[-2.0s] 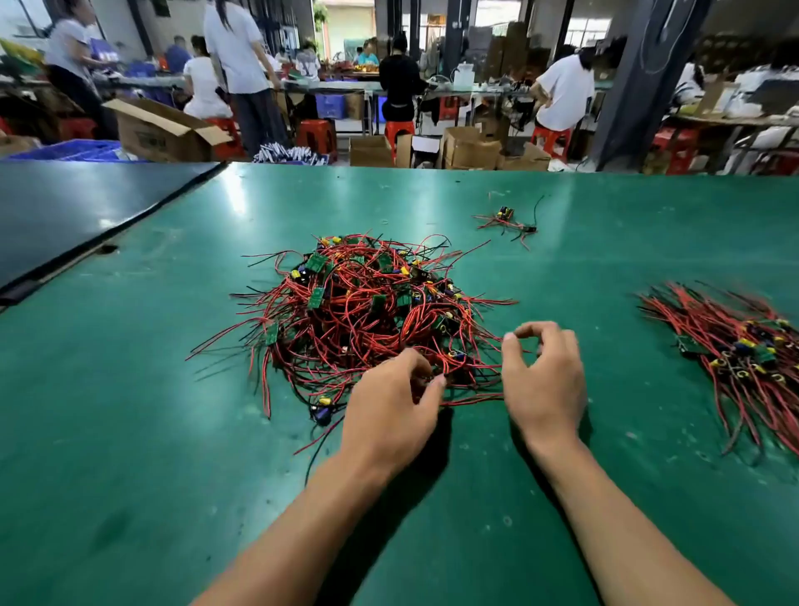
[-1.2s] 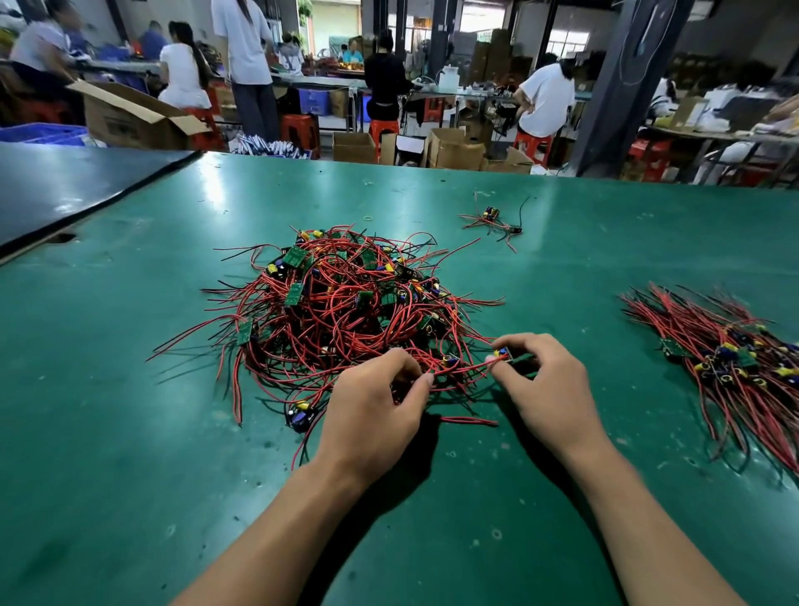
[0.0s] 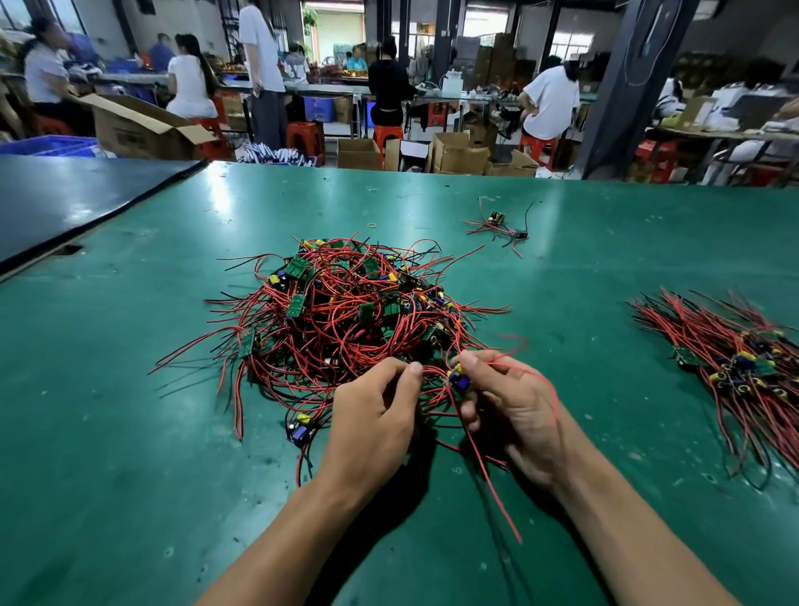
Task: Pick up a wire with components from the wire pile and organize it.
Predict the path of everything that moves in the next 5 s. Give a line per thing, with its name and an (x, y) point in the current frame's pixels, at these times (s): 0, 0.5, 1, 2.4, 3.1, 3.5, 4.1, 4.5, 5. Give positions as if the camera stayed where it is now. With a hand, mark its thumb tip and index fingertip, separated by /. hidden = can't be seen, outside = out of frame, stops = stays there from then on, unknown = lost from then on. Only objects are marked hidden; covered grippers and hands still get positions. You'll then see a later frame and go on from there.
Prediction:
small circuit board with red and black wires: (459, 379) (445, 391) (461, 418) (443, 433) (439, 434) (437, 441) (427, 411) (407, 372) (445, 354)
left hand: (417, 362)/(416, 394) (449, 398)/(445, 385) (463, 413)/(467, 413) (463, 405)/(475, 414) (459, 402)/(461, 424) (459, 410)/(460, 427) (430, 361)/(439, 370) (384, 333)/(393, 337) (428, 374)/(426, 352)
right hand: (455, 361)/(452, 365) (443, 366)/(445, 383) (460, 350)/(467, 386) (485, 337)/(476, 372) (502, 334)/(475, 363) (510, 333)/(491, 372) (482, 340)/(459, 370) (413, 405)/(421, 410) (458, 355)/(456, 374)

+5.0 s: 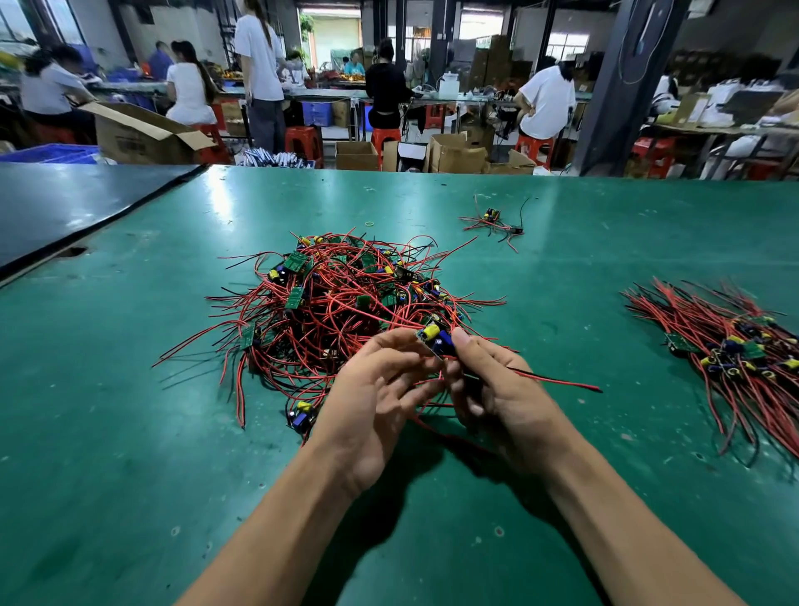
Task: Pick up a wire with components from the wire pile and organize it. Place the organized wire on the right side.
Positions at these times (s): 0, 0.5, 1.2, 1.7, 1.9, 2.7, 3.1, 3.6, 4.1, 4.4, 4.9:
small circuit board with red and black wires: (437, 337) (474, 397) (450, 415) (441, 429) (448, 435) (437, 441) (452, 401) (491, 361) (537, 376) (565, 391) (586, 387)
left hand: (421, 358)/(419, 337) (464, 389)/(481, 387) (448, 384)/(456, 393) (454, 396)/(455, 409) (463, 402)/(463, 414) (462, 410)/(461, 427) (440, 348)/(457, 367) (426, 358)/(431, 346) (434, 383)/(421, 360) (422, 381)/(415, 367) (401, 378)/(399, 359)
right hand: (448, 337)/(447, 357) (451, 338)/(467, 382) (435, 352)/(427, 372) (455, 339)/(441, 370) (489, 325)/(474, 363) (506, 320)/(484, 345) (480, 325)/(482, 343) (471, 350)/(481, 349) (489, 365)/(495, 355) (486, 362)/(486, 352) (506, 354)/(504, 350)

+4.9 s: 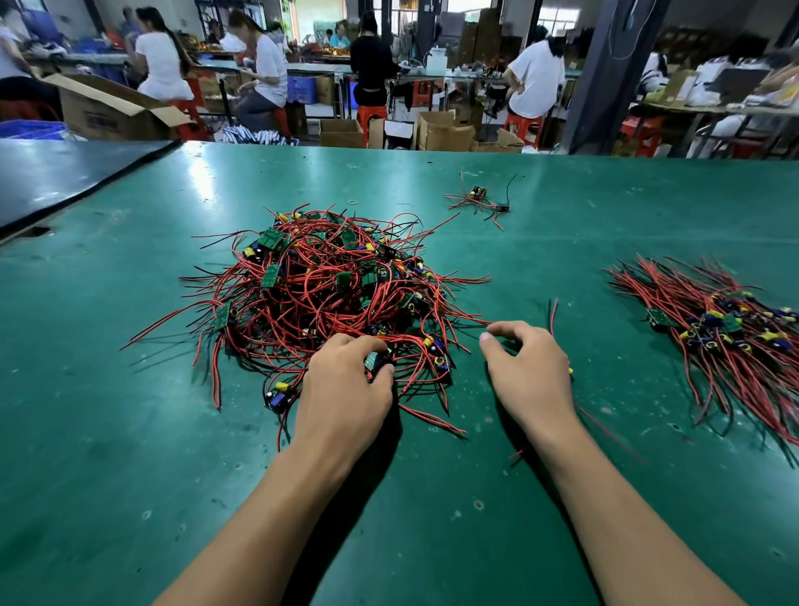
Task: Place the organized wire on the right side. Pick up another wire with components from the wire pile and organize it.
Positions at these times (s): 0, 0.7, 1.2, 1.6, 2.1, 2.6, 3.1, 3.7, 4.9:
small circuit board with red and black wires: (375, 362) (374, 299) (415, 356) (391, 341) (422, 360) (431, 376) (422, 390) (411, 404) (418, 400)
small circuit board with red and black wires: (441, 364) (441, 364) (441, 364) (422, 441) hidden hidden hidden hidden hidden
left hand: (384, 356)/(381, 338) (362, 311)/(362, 287) (404, 360)/(408, 339) (381, 348)/(388, 320) (412, 366)/(430, 344) (416, 378)/(441, 359) (436, 364)/(449, 369) (436, 363)/(449, 379) (434, 363)/(443, 386)
right hand: (490, 331)/(488, 327) (495, 334)/(491, 332) (467, 333)/(469, 346) (409, 449)/(416, 411) (436, 341)/(438, 346) (428, 339)/(431, 345) (432, 331)/(436, 339) (418, 347)/(396, 343) (419, 344)/(410, 355)

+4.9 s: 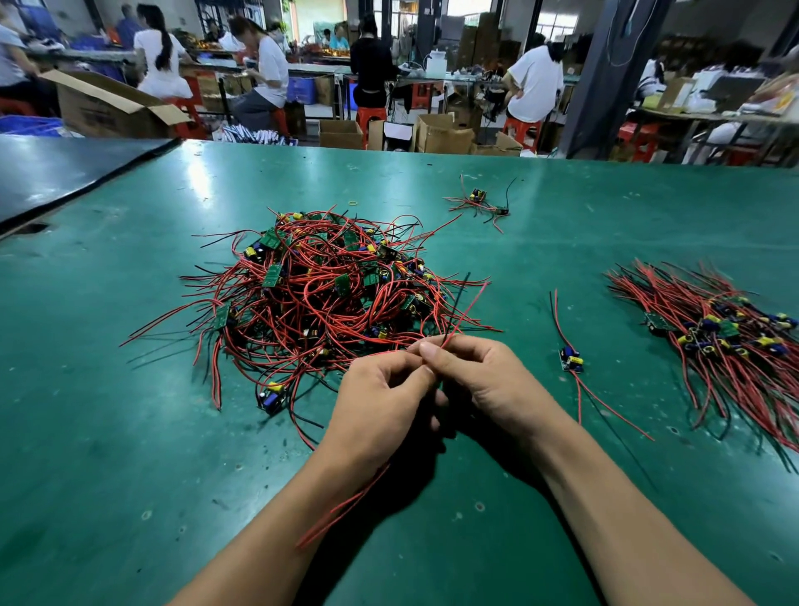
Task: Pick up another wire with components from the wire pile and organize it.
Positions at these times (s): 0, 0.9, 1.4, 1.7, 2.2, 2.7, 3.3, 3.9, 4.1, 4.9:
small circuit board with red and black wires: (422, 402) (426, 406) (432, 420) (426, 414) (421, 419) (419, 394) (401, 327) (436, 360) (445, 380) (430, 410)
left hand: (435, 365)/(444, 388) (435, 374)/(449, 385) (452, 390)/(453, 400) (444, 380)/(450, 394) (450, 386)/(451, 407) (429, 351)/(438, 360) (382, 305)/(380, 303) (439, 329)/(461, 365) (442, 355)/(453, 370) (449, 377)/(457, 385)
right hand: (420, 346)/(410, 357) (418, 342)/(424, 380) (500, 297)/(493, 322) (447, 314)/(422, 346) (476, 313)/(457, 331) (463, 306)/(448, 336) (422, 323)/(416, 360) (434, 334)/(431, 354) (429, 331)/(421, 344) (423, 332)/(397, 368)

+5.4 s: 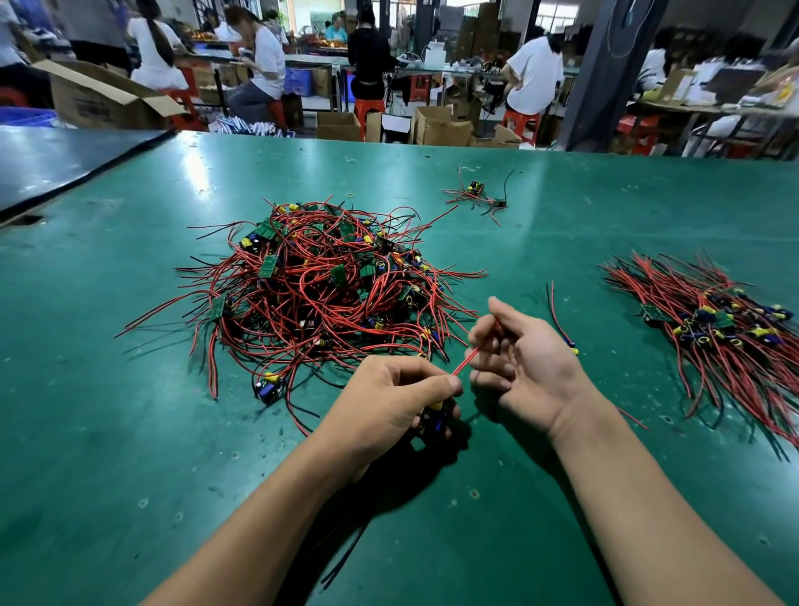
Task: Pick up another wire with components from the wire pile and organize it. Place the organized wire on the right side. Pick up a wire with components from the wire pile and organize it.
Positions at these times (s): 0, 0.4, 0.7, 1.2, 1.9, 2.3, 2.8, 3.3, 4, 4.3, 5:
small circuit board with red and black wires: (434, 417) (427, 406) (430, 412) (431, 420) (427, 360) (510, 330) (598, 352) stops
small circuit board with red and black wires: (420, 365) (420, 365) (420, 365) (420, 365) (420, 365) (420, 365) (414, 373) (428, 348) (442, 340) (444, 347) (451, 384)
left hand: (455, 382)/(455, 396) (436, 363)/(447, 382) (447, 373)/(448, 391) (455, 384)/(453, 402) (380, 306)/(430, 323) (415, 357)/(413, 346) (433, 375)/(415, 353) (432, 360)/(420, 345) (445, 358)/(439, 344) (445, 351)/(440, 343) (451, 364)/(462, 372)
right hand: (487, 297)/(483, 328) (421, 321)/(400, 355) (441, 312)/(419, 348) (481, 292)/(451, 327) (410, 362)/(414, 322) (488, 322)/(499, 308) (448, 328)/(463, 311) (510, 306)/(505, 308) (442, 312)/(435, 317) (436, 313)/(425, 327) (433, 303)/(431, 345)

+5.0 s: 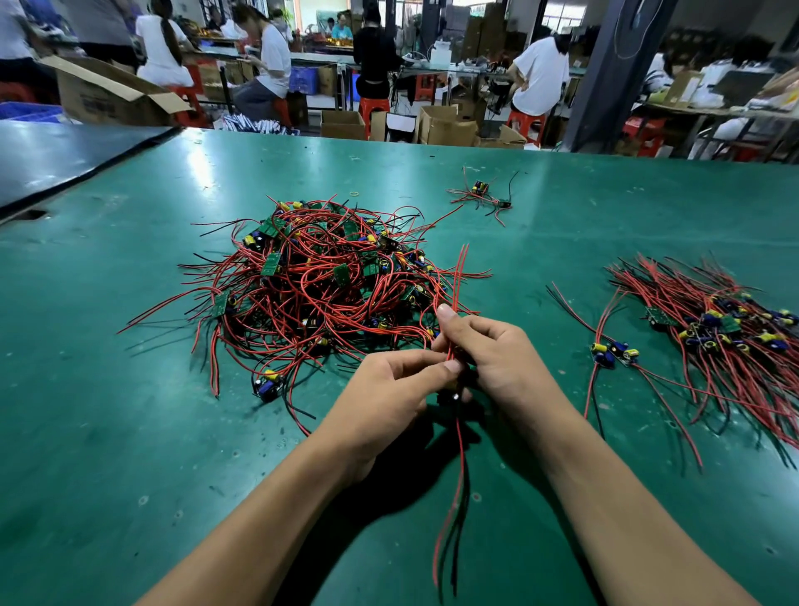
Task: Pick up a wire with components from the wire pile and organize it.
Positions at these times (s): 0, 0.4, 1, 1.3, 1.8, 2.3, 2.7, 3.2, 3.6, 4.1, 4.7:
small circuit board with red and black wires: (454, 385) (438, 387) (442, 393) (429, 385) (442, 405) (432, 406) (431, 411) (429, 418) (419, 346) (404, 323) (435, 343)
left hand: (455, 364)/(465, 373) (445, 362)/(456, 381) (455, 371)/(467, 384) (436, 358)/(450, 371) (455, 378)/(464, 394) (445, 377)/(456, 391) (450, 383)/(458, 397) (455, 396)/(460, 415) (406, 325)/(416, 332) (387, 309)/(396, 311) (429, 340)/(447, 353)
right hand: (437, 303)/(435, 346) (417, 319)/(392, 355) (465, 303)/(439, 326) (423, 321)/(391, 347) (473, 294)/(444, 325) (458, 299)/(426, 328) (476, 299)/(453, 320) (486, 301)/(490, 326) (435, 321)/(433, 333) (426, 306)/(418, 346) (433, 309)/(437, 347)

